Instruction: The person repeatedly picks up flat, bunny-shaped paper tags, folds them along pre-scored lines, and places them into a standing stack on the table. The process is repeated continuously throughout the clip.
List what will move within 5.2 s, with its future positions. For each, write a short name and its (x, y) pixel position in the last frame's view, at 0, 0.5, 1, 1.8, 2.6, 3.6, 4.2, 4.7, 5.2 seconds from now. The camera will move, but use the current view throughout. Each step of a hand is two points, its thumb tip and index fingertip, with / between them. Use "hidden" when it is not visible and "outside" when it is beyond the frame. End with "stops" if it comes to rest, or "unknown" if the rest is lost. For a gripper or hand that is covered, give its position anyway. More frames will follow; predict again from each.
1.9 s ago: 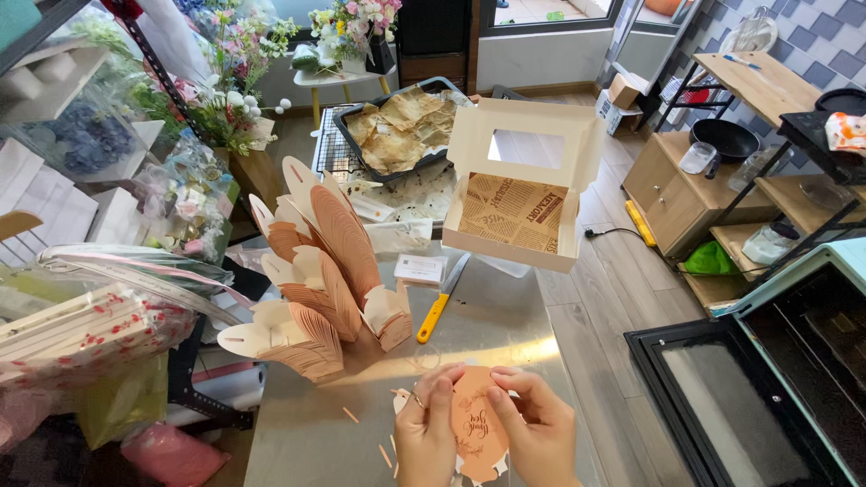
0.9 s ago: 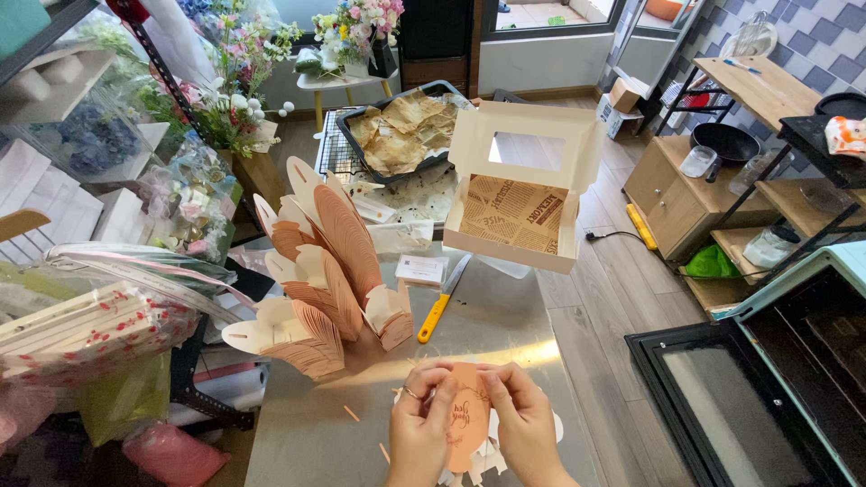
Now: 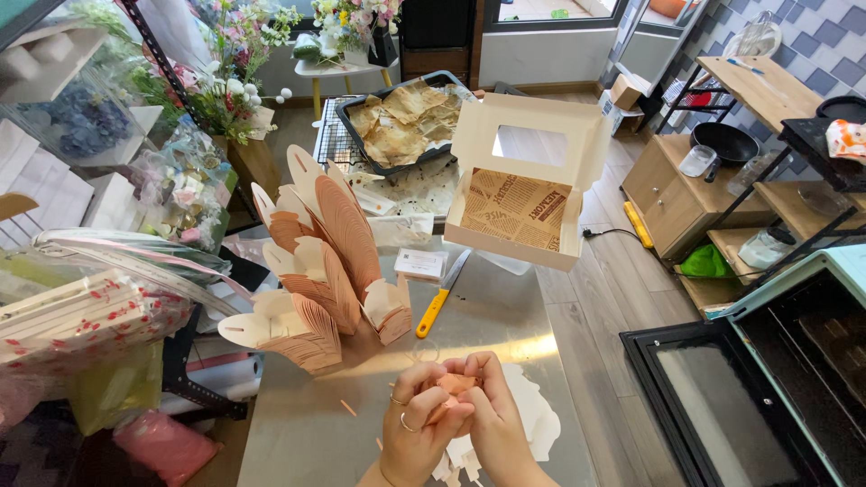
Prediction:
peach bunny-shaped paper favor box: (453, 394) (391, 280) (383, 287) stops
peach bunny-shaped paper favor box: (528, 417) (528, 417) (528, 417) (489, 392) (480, 431) (429, 369) (446, 363) (465, 376) (460, 390)
left hand: (473, 404)/(446, 392) (375, 367)/(377, 362) (369, 382)/(365, 381) (468, 411)/(432, 346) (451, 400)/(467, 375) (451, 390)/(462, 378) (454, 396)/(466, 382) (476, 412)/(486, 401) (433, 364)/(451, 365)
right hand: (465, 391)/(463, 371) (413, 302)/(397, 266) (397, 301)/(378, 258) (518, 399)/(519, 368) (493, 390)/(480, 356) (490, 381)/(495, 379) (486, 364)/(501, 337) (478, 354)/(479, 354) (469, 381)/(478, 370)

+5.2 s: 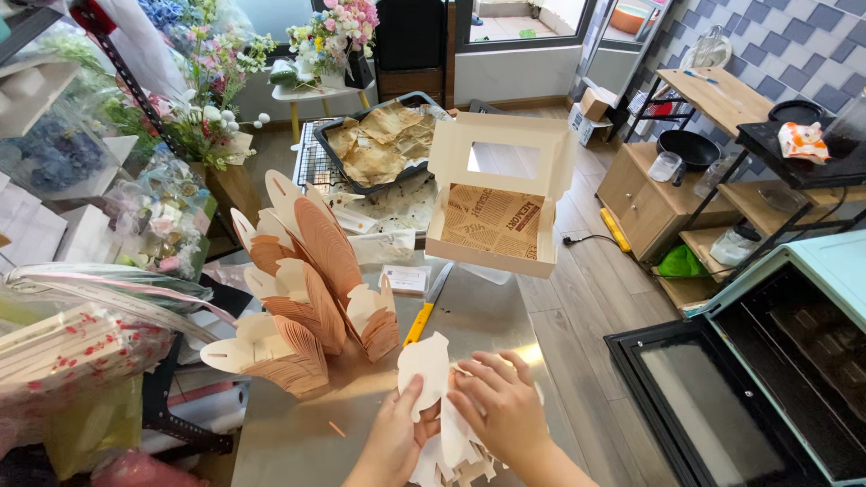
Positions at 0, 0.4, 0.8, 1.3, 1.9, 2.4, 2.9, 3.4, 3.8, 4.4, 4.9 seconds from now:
peach bunny-shaped paper favor box: (440, 399) (441, 400) (459, 423) (454, 389) (463, 409) (439, 408) (435, 408) (454, 405) (437, 429) (437, 447) (439, 444)
left hand: (417, 377)/(436, 378) (430, 385)/(446, 388) (425, 389)/(437, 389) (347, 373)/(403, 357) (447, 416)/(442, 407) (412, 379)/(408, 391) (416, 379)/(417, 388) (431, 387)/(438, 385) (430, 412)/(426, 395) (447, 428)/(424, 409) (446, 415)/(425, 397)
right hand: (451, 391)/(459, 379) (441, 394)/(446, 381) (445, 376)/(432, 360) (481, 388)/(476, 394) (487, 387)/(480, 368) (489, 399)/(480, 384) (476, 404)/(468, 385) (487, 399)/(481, 372) (496, 412)/(465, 389) (453, 438)/(475, 420) (458, 423)/(467, 396)

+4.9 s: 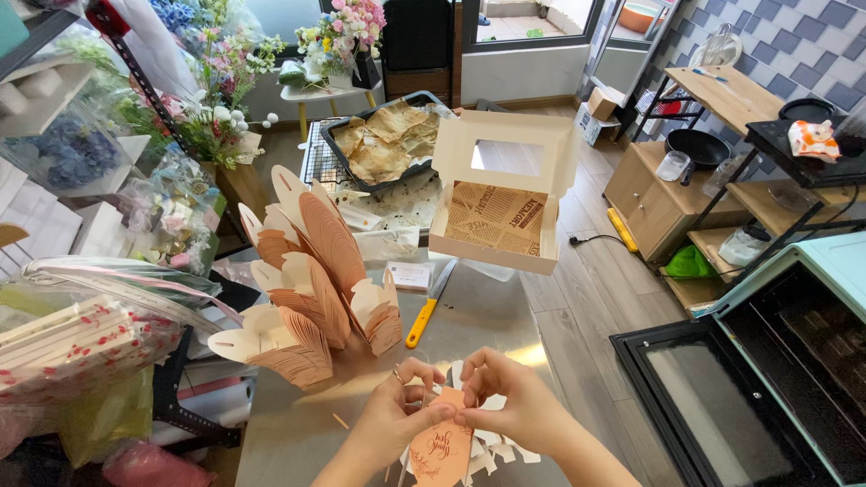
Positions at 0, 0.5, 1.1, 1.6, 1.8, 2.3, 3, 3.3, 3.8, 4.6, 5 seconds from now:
peach bunny-shaped paper favor box: (441, 440) (447, 442) (438, 432) (445, 411) (448, 407) (391, 293) (352, 288) (338, 281) (349, 265) (365, 289) (363, 294)
short stack of folded peach paper boxes: (382, 329) (382, 329) (382, 329) (382, 329) (382, 329) (382, 329) (382, 329) (382, 329) (382, 329) (374, 338) (369, 343)
left hand: (448, 411)/(428, 393) (450, 408)/(451, 414) (430, 395)/(440, 404) (467, 408)/(444, 392) (462, 409)/(442, 397) (372, 372)/(372, 364) (385, 404)/(380, 403) (384, 392)/(375, 388) (406, 379)/(361, 356) (397, 347)/(374, 327) (391, 348)/(372, 331)
right hand: (460, 419)/(470, 392) (460, 405)/(460, 404) (471, 405)/(460, 377) (464, 393)/(453, 387) (455, 392)/(450, 384) (412, 328)/(416, 267) (379, 285)/(352, 271) (370, 278)/(342, 276) (381, 286)/(361, 276) (396, 329)/(353, 316) (394, 334)/(356, 324)

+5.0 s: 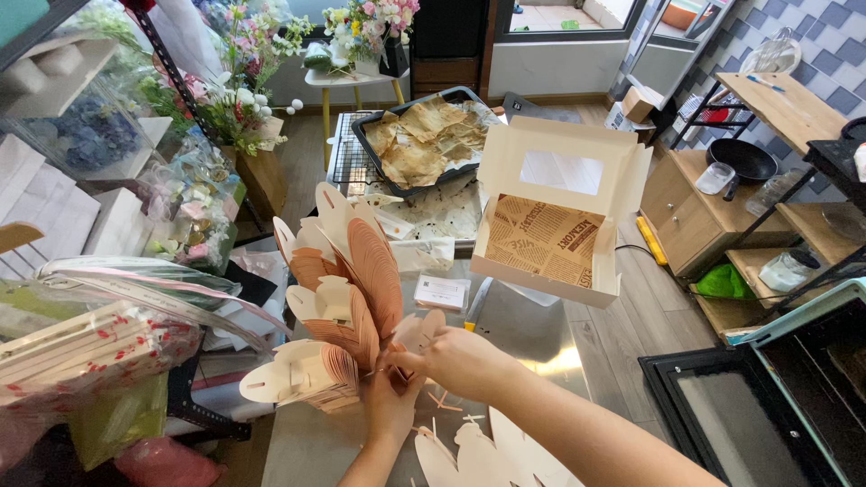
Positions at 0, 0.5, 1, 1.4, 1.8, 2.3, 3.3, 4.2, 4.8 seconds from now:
peach bunny-shaped paper favor box: (415, 335) (414, 341) (431, 370) stops
peach bunny-shaped paper favor box: (490, 457) (490, 457) (528, 462) (551, 464) outside outside outside (495, 429) (507, 411)
short stack of folded peach paper boxes: (403, 368) (406, 361) (429, 392) stops
left hand: (424, 373)/(403, 352) (420, 382)/(373, 363) outside/(470, 423) (511, 479)/(474, 416) (494, 440)/(503, 433) (495, 472)/(497, 443) (494, 473)/(521, 447) (487, 429)/(488, 407) (479, 422)/(491, 416)
right hand: (435, 367)/(394, 353) (507, 369)/(508, 341) (537, 479)/(571, 427) (560, 440)/(557, 417) (541, 456)/(562, 378) (538, 465)/(545, 404) (540, 454)/(527, 430) (529, 427)/(531, 408) (542, 418)/(555, 388)

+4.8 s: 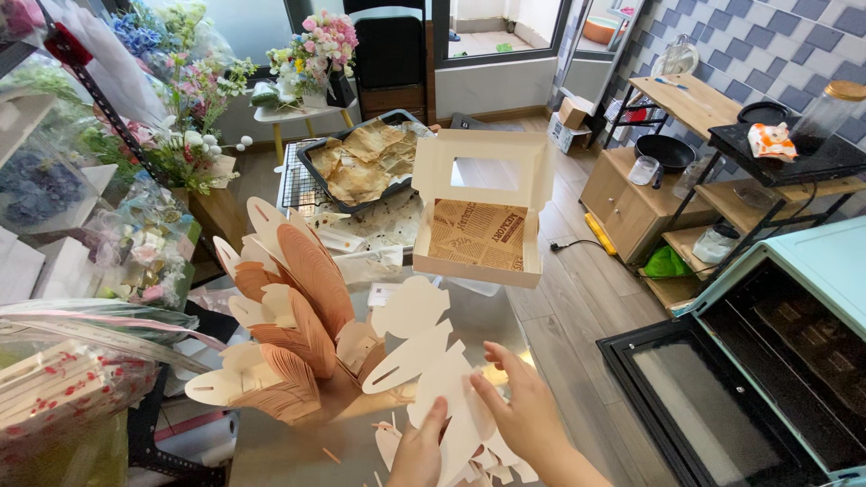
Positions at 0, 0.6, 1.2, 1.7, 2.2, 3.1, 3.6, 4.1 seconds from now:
peach bunny-shaped paper favor box: (433, 365) (460, 378) (446, 421) (456, 440) (433, 398) (458, 419) (443, 417) (441, 410)
left hand: (436, 402)/(450, 397) (455, 444)/(479, 404) (422, 399)/(428, 396) (429, 397)/(440, 404) (356, 382)/(389, 364) (450, 400)/(454, 404) (421, 383)/(438, 375) (421, 378)/(441, 377)
right hand: (480, 379)/(490, 353) (479, 366)/(474, 360) (456, 383)/(471, 351) (443, 379)/(436, 366) (497, 390)/(482, 389) (490, 393)/(478, 376) (499, 399)/(491, 388) (512, 402)/(496, 388)

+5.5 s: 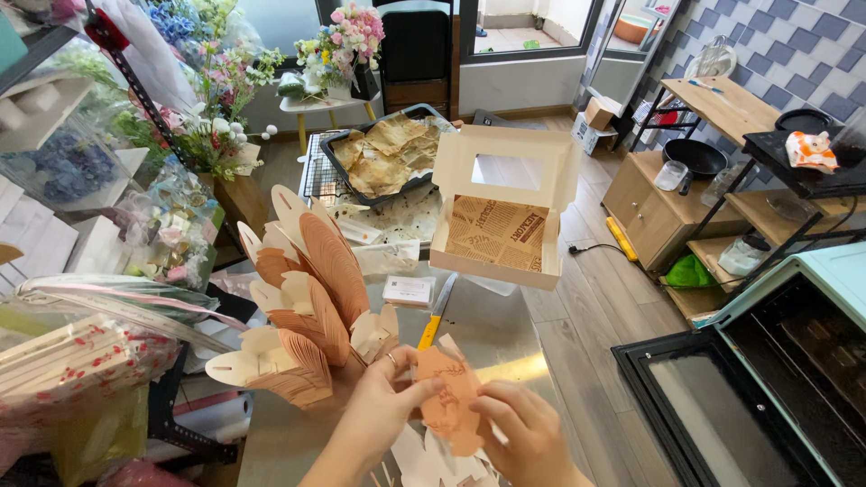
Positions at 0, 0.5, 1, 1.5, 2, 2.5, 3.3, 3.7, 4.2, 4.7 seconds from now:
peach bunny-shaped paper favor box: (451, 398) (439, 431) (441, 447) (437, 453) (431, 465) (435, 463) (435, 454) (429, 454) (423, 447) (432, 440)
left hand: (440, 380)/(436, 366) (443, 428)/(438, 402) (440, 428)/(411, 420) (438, 438)/(442, 420) (432, 452)/(437, 435) (436, 446)/(431, 429) (420, 416)/(427, 406) (420, 409)/(420, 403) (411, 394)/(410, 389) (423, 398)/(416, 388)
right hand: (480, 423)/(479, 403) (455, 434)/(472, 414) (468, 439)/(468, 424) (465, 421)/(464, 381) (467, 446)/(474, 435) (469, 436)/(483, 432) (479, 436)/(496, 431) (474, 445)/(496, 431) (471, 436)/(487, 428) (461, 414)/(475, 410)

